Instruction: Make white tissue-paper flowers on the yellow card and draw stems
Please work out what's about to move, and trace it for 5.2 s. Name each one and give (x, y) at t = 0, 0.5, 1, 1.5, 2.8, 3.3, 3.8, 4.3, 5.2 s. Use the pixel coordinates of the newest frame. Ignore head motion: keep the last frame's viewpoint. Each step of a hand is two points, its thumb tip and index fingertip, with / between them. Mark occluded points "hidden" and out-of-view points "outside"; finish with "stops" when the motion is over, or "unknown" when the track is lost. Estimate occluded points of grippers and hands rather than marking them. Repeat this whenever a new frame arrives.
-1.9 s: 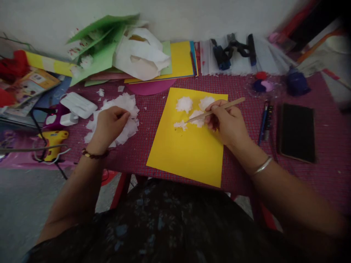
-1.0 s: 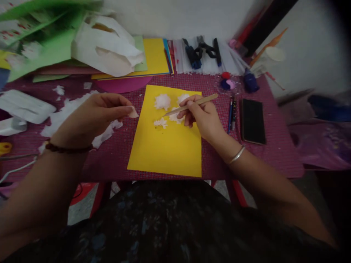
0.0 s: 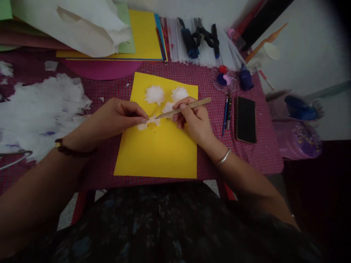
flat wooden stick: (183, 109) (190, 113) (185, 120) (182, 123) (181, 125) (179, 125) (187, 107) (188, 107) (192, 109)
small white tissue square: (143, 125) (148, 124) (152, 125) (153, 125) (155, 123) hidden hidden hidden hidden
small white tissue square: hidden (99, 119) (99, 119) (99, 119) (99, 119) (99, 119) (99, 119) (101, 119) (152, 124)
left hand: (148, 121)/(147, 122) (151, 119)/(153, 122) (154, 119)/(152, 122) (156, 120)/(154, 123) (157, 119)/(152, 120) (152, 113)/(148, 117) (96, 86)/(90, 89) (106, 117)/(95, 120) (150, 127)/(149, 128)
right hand: (176, 96)/(173, 109) (185, 101)/(177, 114) (176, 116)/(168, 122) (170, 121)/(165, 127) (172, 124)/(164, 129) (171, 124)/(164, 128) (179, 99)/(180, 107) (184, 95)/(183, 106) (183, 102)/(178, 112)

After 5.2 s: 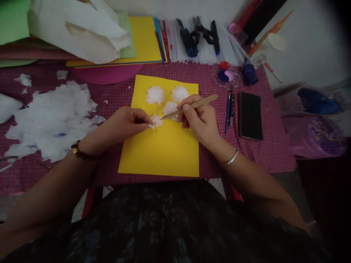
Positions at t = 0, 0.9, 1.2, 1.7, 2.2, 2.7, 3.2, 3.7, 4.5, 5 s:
flat wooden stick: (190, 107) (183, 112) (185, 110) (179, 117) (162, 133) (187, 115) (184, 116) (185, 116) (180, 115) (181, 119)
small white tissue square: (153, 123) (146, 125) (154, 123) (155, 122) hidden hidden hidden hidden hidden hidden
small white tissue square: hidden hidden hidden hidden hidden hidden (99, 121) (98, 116) (136, 112) (141, 117)
left hand: (151, 127)/(150, 128) (146, 123)/(143, 124) (152, 123)/(148, 123) (152, 123)/(149, 123) (144, 115)/(147, 114) (138, 109)/(140, 107) (101, 122)/(100, 119) (103, 117)/(90, 117) (136, 110)/(136, 114) (141, 116)/(139, 112)
right hand: (180, 101)/(177, 111) (172, 109)/(170, 116) (175, 105)/(173, 114) (170, 117)/(165, 122) (165, 136)/(158, 139) (179, 112)/(172, 119) (174, 114)/(172, 122) (175, 114)/(172, 122) (171, 112)/(168, 118) (171, 118)/(171, 128)

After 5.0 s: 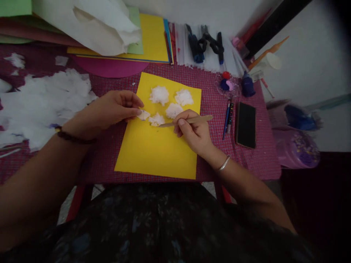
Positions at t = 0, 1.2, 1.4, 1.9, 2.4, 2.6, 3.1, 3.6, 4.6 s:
flat wooden stick: (186, 121) (185, 119) (187, 121) (187, 124) (165, 140) (164, 145) (191, 121) (186, 123) (177, 132)
small white tissue square: (144, 115) (149, 129) (152, 128) (157, 125) hidden hidden hidden hidden hidden
small white tissue square: hidden (100, 115) (100, 115) (100, 115) (100, 115) (100, 115) (100, 115) (98, 118) (139, 114)
left hand: (144, 114)/(142, 110) (152, 127)/(147, 127) (154, 125)/(148, 125) (157, 121)/(153, 123) (143, 104)/(136, 99) (132, 100)/(128, 93) (107, 94)/(106, 96) (108, 118)/(100, 114) (122, 83)/(118, 84)
right hand: (176, 119)/(174, 129) (178, 115)/(174, 125) (177, 117)/(172, 126) (177, 121)/(170, 128) (164, 142)/(161, 145) (162, 144)/(160, 147) (182, 116)/(177, 124) (176, 120)/(174, 129) (167, 133)/(161, 135)

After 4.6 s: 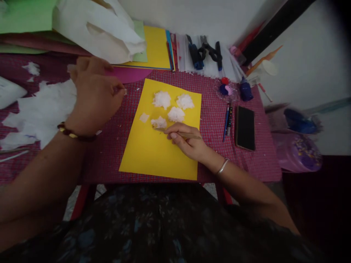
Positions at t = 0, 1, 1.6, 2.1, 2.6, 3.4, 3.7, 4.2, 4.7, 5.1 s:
flat wooden stick: (179, 134) (181, 130) (186, 121) (182, 133) (177, 134) (185, 122) (187, 119) (179, 128) (182, 120) (183, 125)
small white tissue square: (144, 117) (143, 118) (156, 125) (155, 125) (155, 125) hidden hidden hidden hidden hidden
small white tissue square: hidden hidden hidden hidden hidden (147, 120) (147, 121) (143, 119) (153, 123) (157, 122)
left hand: (129, 89)/(124, 90) (140, 116)/(141, 117) (156, 122)/(153, 119) (155, 121)/(154, 119) (156, 120)/(153, 120) (142, 120)/(148, 113) (140, 120)/(147, 121) (144, 122)/(146, 116) (148, 122)/(148, 125) (150, 122)/(150, 120)
right hand: (170, 135)/(164, 137) (173, 131)/(166, 132) (181, 118)/(175, 122) (173, 133)/(165, 135) (168, 133)/(161, 134) (178, 119)/(172, 124) (182, 114)/(178, 120) (172, 128)/(168, 132) (176, 118)/(171, 122) (177, 121)/(171, 125)

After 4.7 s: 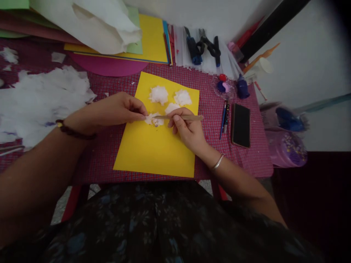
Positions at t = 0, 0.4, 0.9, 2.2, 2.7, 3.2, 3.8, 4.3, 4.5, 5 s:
flat wooden stick: (179, 117) (180, 121) (165, 132) (181, 118) (184, 116) (187, 110) (181, 112) (182, 111) (182, 109) (175, 88)
small white tissue square: hidden hidden hidden (91, 96) (75, 79) (116, 91) (147, 99) (150, 109) (153, 112) (154, 115)
left hand: (143, 119)/(144, 121) (146, 118)/(146, 117) (148, 111)/(146, 112) (92, 99)/(88, 102) (77, 78)/(73, 83) unknown
right hand: (173, 114)/(168, 118) (175, 117)/(168, 121) (161, 134)/(157, 137) (178, 109)/(175, 120) (180, 106)/(177, 117) (186, 102)/(179, 111) (178, 107)/(172, 114) (178, 105)/(173, 114) (182, 102)/(177, 110) (170, 73)/(173, 88)

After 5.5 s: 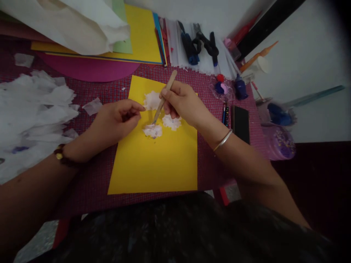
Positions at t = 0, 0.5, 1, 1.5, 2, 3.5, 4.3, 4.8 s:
flat wooden stick: (165, 98) (152, 93) (161, 90) (162, 91) (176, 80) (175, 82) (147, 85) (133, 93)
small white tissue square: (93, 107) (93, 107) (93, 107) (93, 107) (93, 107) (147, 119) (145, 121) hidden
left hand: (142, 119)/(144, 117) (122, 97)/(119, 101) (125, 104)/(124, 108) (150, 118)/(150, 120) (150, 118)/(149, 119) (140, 120)/(142, 125) (133, 119)/(136, 115) (139, 119)/(139, 119)
right hand: (157, 88)/(162, 97) (145, 87)/(152, 94) (152, 90)/(159, 97) (156, 92)/(160, 98) (167, 75)/(170, 83) (166, 73)/(167, 86) (142, 85)/(146, 96) (132, 98)/(137, 101)

